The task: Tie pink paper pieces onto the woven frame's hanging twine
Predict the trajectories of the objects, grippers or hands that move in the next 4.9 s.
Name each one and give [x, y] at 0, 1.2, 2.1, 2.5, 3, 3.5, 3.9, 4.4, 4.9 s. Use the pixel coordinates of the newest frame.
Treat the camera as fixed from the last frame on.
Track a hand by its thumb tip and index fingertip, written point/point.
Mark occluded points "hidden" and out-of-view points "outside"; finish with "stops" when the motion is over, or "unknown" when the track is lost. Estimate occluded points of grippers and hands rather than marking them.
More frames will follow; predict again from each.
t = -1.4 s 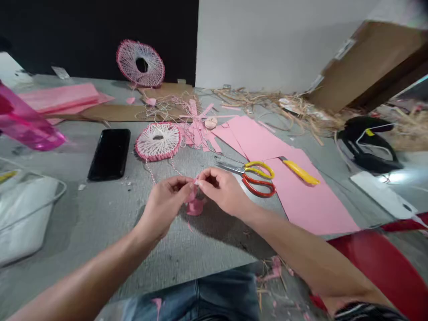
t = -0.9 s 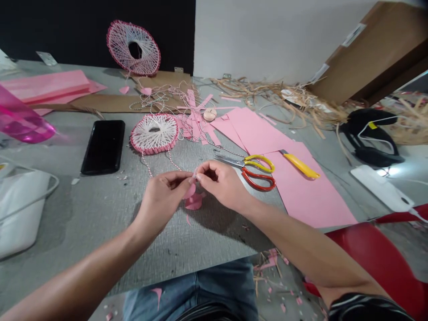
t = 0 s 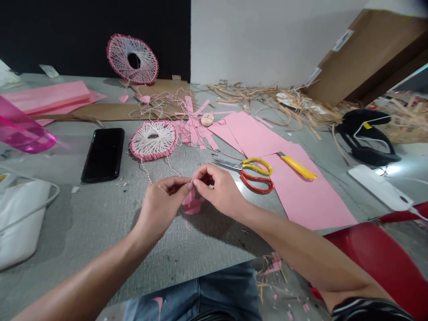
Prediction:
left hand: [194, 184]/[196, 183] [190, 183]/[190, 189] [186, 188]/[188, 194] [190, 190]/[192, 198] [189, 190]/[193, 194] [192, 191]/[194, 196] [191, 194]/[192, 202] [192, 192]/[194, 198] [186, 187]/[189, 192]
right hand: [195, 182]/[196, 183] [193, 182]/[194, 185] [192, 191]/[197, 194] [195, 193]/[200, 194] [199, 190]/[201, 190] [198, 192]/[200, 191] [197, 196]/[200, 195] [199, 193]/[201, 193] [198, 187]/[196, 190]

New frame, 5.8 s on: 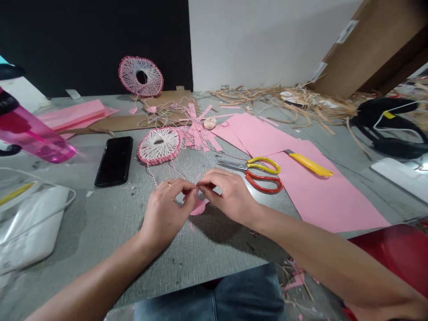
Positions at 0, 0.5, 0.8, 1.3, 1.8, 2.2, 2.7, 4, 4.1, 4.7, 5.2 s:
pink paper leaf: [197, 201] [196, 199] [195, 200] [197, 198] [189, 186] [193, 190] [206, 175] [161, 205] [166, 204] [179, 199] [180, 201]
left hand: [192, 190]/[196, 194] [191, 188]/[196, 193] [191, 188]/[197, 189] [191, 189]/[198, 192] [191, 179]/[192, 186] [193, 184]/[193, 184] [144, 165]/[145, 171] [149, 200]/[147, 198] [150, 196]/[147, 197] [165, 193]/[164, 188] [164, 193]/[166, 193]
right hand: [200, 187]/[198, 192] [204, 182]/[204, 187] [199, 185]/[199, 189] [203, 184]/[204, 190] [218, 171]/[213, 170] [195, 188]/[193, 190] [207, 172]/[209, 178] [166, 203]/[164, 206] [168, 203]/[167, 204] [174, 194]/[178, 201] [174, 196]/[174, 202]

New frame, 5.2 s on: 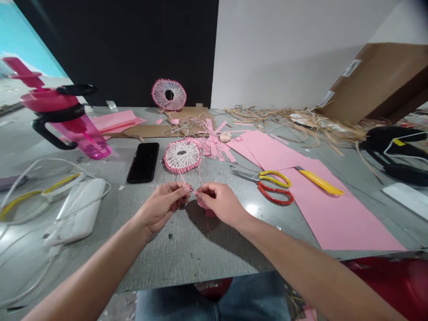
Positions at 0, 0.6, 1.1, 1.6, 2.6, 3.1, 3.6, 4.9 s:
left hand: [193, 189]/[190, 191] [198, 190]/[193, 193] [198, 191]/[193, 193] [198, 192]/[194, 193] [195, 192]/[199, 190] [196, 196]/[198, 198] [191, 191]/[192, 194] [193, 191]/[194, 195]

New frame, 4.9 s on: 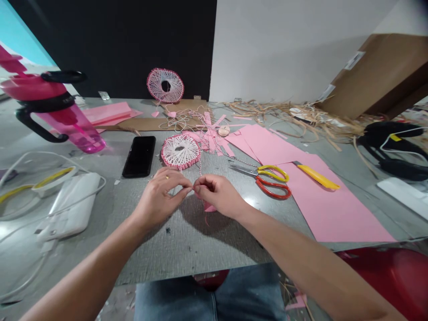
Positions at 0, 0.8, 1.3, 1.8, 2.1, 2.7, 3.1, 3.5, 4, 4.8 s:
pink paper leaf: [198, 192] [198, 193] [199, 193] [199, 191] [190, 189] [182, 190] stops
pink paper leaf: [210, 209] [210, 209] [210, 209] [210, 209] [210, 209] [210, 209] [210, 209] [212, 204] [217, 193] [219, 189]
left hand: [190, 185]/[191, 190] [189, 185]/[191, 189] [191, 184]/[192, 190] [190, 183]/[190, 187] [179, 181]/[179, 184] [170, 191]/[169, 193] [157, 175]/[160, 176] [213, 198]/[209, 194] [216, 191]/[211, 197] [214, 184]/[216, 189]
right hand: [195, 189]/[194, 193] [195, 190]/[196, 193] [195, 191]/[196, 193] [193, 186]/[193, 189] [221, 165]/[216, 169] [226, 185]/[223, 190] [232, 185]/[229, 192] [229, 183]/[229, 189] [227, 180]/[225, 185] [218, 179]/[219, 183]

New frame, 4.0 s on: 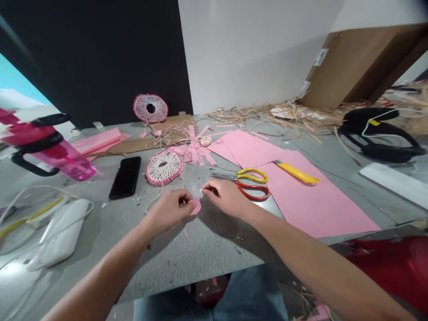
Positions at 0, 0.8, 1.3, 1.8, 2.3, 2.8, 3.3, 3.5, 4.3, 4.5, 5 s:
left hand: [194, 204]/[189, 210] [189, 197]/[192, 202] [186, 197]/[189, 201] [186, 200]/[189, 205] [187, 202]/[190, 206] [187, 202]/[191, 208] [189, 200]/[193, 205] [188, 203]/[192, 206] [189, 199]/[194, 203] [189, 198]/[192, 202] [185, 200]/[191, 204]
right hand: [204, 192]/[204, 197] [191, 192]/[193, 197] [194, 191]/[190, 189] [190, 196]/[191, 202] [191, 195]/[192, 202] stops

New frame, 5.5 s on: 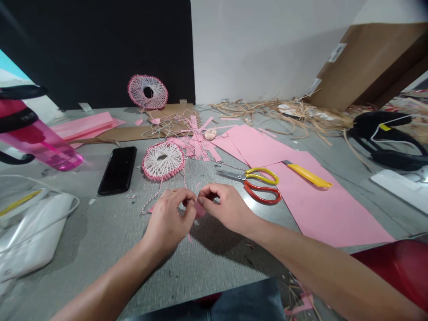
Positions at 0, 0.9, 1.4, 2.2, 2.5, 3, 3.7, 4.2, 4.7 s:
pink paper leaf: [200, 209] [201, 208] [199, 209] [191, 205] stops
left hand: [191, 202]/[195, 208] [195, 202]/[199, 206] [197, 201]/[199, 206] [197, 197]/[196, 205] [199, 197]/[198, 202] stops
right hand: [200, 201]/[200, 206] [201, 197]/[202, 203] [200, 196]/[202, 202] [203, 193]/[203, 195] [201, 197]/[197, 198] [201, 199]/[199, 202] stops

